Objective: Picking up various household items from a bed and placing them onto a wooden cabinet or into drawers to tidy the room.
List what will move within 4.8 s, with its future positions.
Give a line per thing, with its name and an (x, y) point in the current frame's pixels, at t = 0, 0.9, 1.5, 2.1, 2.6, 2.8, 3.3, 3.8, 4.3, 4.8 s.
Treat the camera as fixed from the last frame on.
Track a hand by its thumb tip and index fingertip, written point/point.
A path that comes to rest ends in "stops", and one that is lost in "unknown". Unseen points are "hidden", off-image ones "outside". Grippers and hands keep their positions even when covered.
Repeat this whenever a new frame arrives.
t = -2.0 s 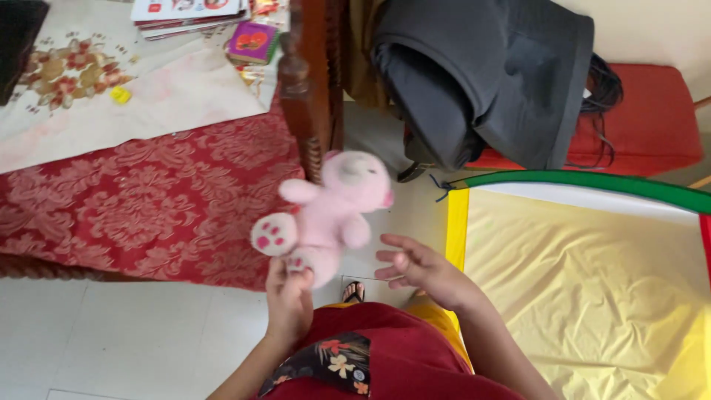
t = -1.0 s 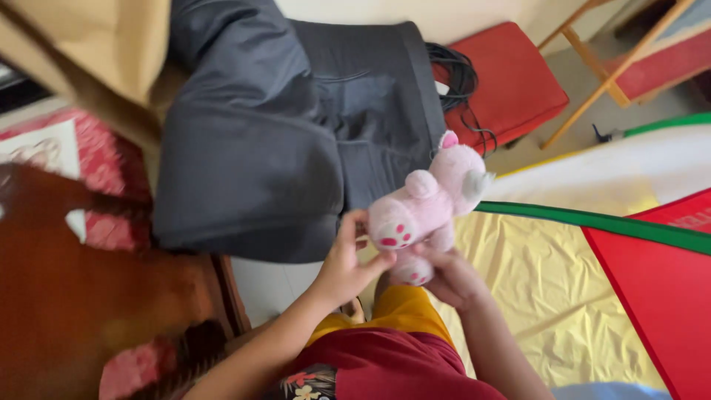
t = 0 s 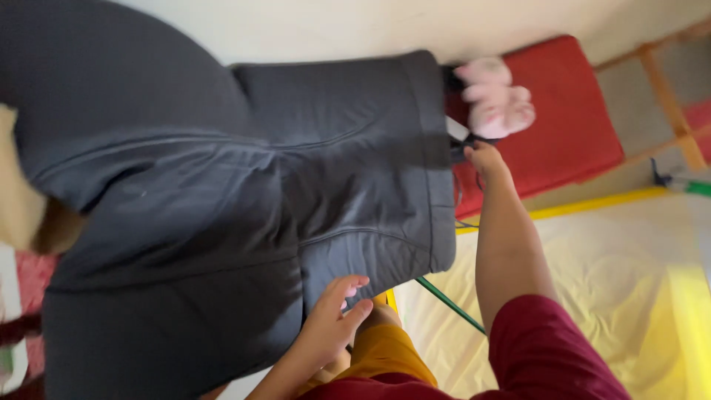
left hand: (368, 304)/(366, 280) (251, 358)/(252, 330) outside outside (0, 376)/outside (17, 365)/outside (17, 356)/outside (7, 353)/outside (19, 348)/outside (30, 339)/(32, 323)
right hand: (465, 149)/(474, 141) (310, 268)/(306, 256) outside (46, 383)/(32, 377) (52, 290)/(47, 280) (48, 248)/(17, 240) (73, 259)/(71, 253) (24, 302)/(17, 297) (41, 327)/(18, 325) (15, 338)/(12, 329)

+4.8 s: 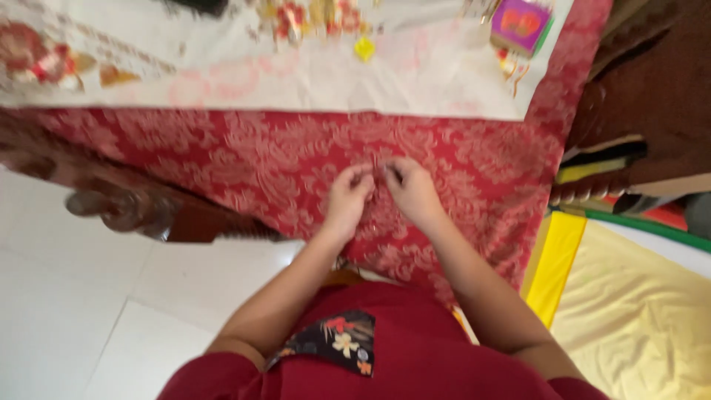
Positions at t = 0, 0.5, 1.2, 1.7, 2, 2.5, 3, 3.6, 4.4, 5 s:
small metal pin: hidden hidden (364, 185) (366, 185) (357, 183) (334, 195) (237, 251) outside outside outside
left hand: (371, 177)/(374, 167) (341, 180)/(351, 179) (359, 188)/(365, 186) (362, 184)/(369, 182) (357, 185)/(362, 184) (331, 189)/(334, 183) (267, 231)/(276, 222) (40, 292)/(52, 282) outside outside
right hand: (388, 170)/(384, 163) (358, 189)/(352, 179) (370, 191)/(365, 179) (371, 189)/(366, 178) (365, 189)/(366, 185) (349, 192)/(341, 180) (272, 232)/(265, 225) (20, 302)/(3, 295) outside outside

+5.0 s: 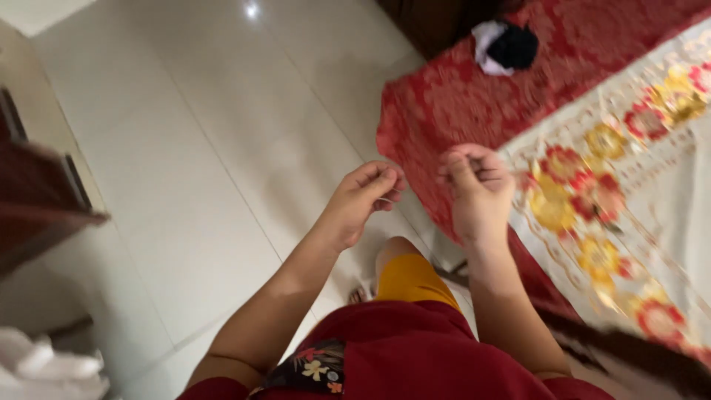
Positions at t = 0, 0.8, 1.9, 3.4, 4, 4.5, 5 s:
left hand: (389, 172)/(398, 176) (486, 22)/(492, 26) outside outside (606, 152)/(620, 205) outside outside
right hand: (456, 155)/(455, 151) (547, 27)/(546, 22) outside (606, 89)/(607, 89) (594, 285)/(597, 279) outside outside

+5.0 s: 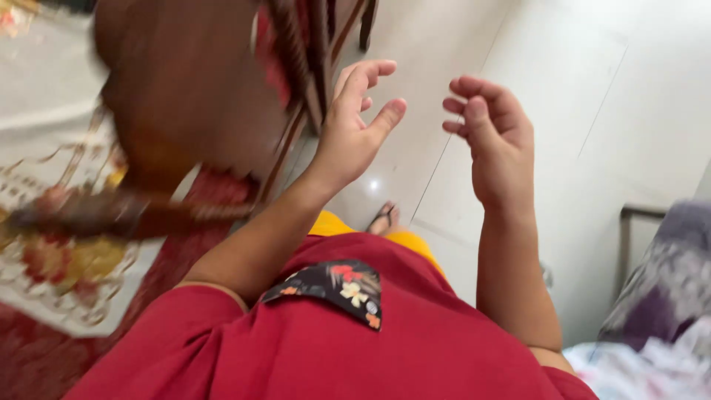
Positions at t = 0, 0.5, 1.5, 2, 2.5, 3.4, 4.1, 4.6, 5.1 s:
yellow pencil sharpener: hidden hidden outside outside outside (311, 141) outside outside outside
left hand: (403, 103)/(391, 65) (428, 9)/outside outside outside outside (413, 190)/(402, 199) outside outside outside
right hand: (474, 98)/(464, 83) outside outside outside outside (287, 123)/(290, 156) outside outside outside

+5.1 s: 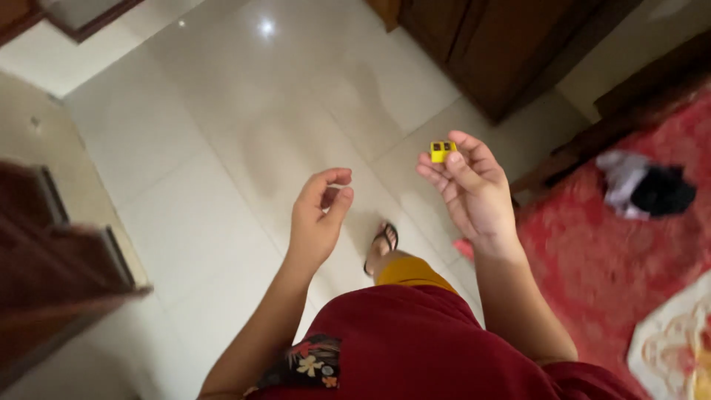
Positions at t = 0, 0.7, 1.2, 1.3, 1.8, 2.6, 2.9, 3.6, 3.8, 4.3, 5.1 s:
yellow pencil sharpener: (442, 151) (591, 44) outside outside outside hidden hidden hidden hidden hidden hidden
left hand: (351, 193)/(349, 176) (444, 56)/(446, 38) outside outside outside (456, 18)/(470, 16) (498, 102)/(518, 102) (597, 345)/(633, 340) (568, 399)/outside outside outside
right hand: (455, 154)/(451, 136) (600, 52)/(596, 45) outside outside outside (538, 51)/(544, 52) (568, 160)/(574, 161) outside outside outside outside

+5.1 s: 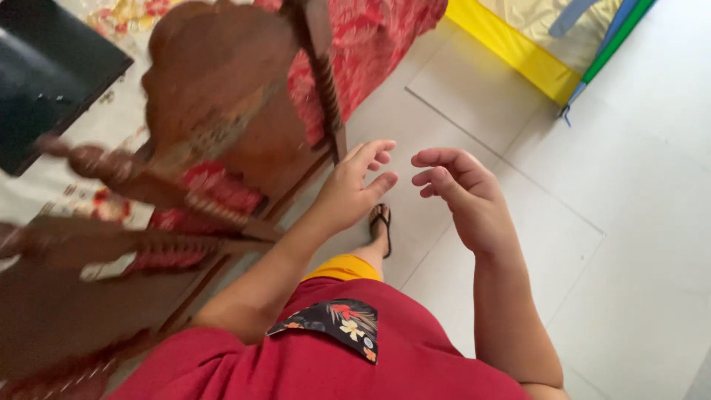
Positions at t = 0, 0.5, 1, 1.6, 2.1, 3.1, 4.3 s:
left hand: (396, 178)/(393, 144) outside outside outside outside outside outside
right hand: (436, 170)/(424, 159) outside outside outside outside outside outside

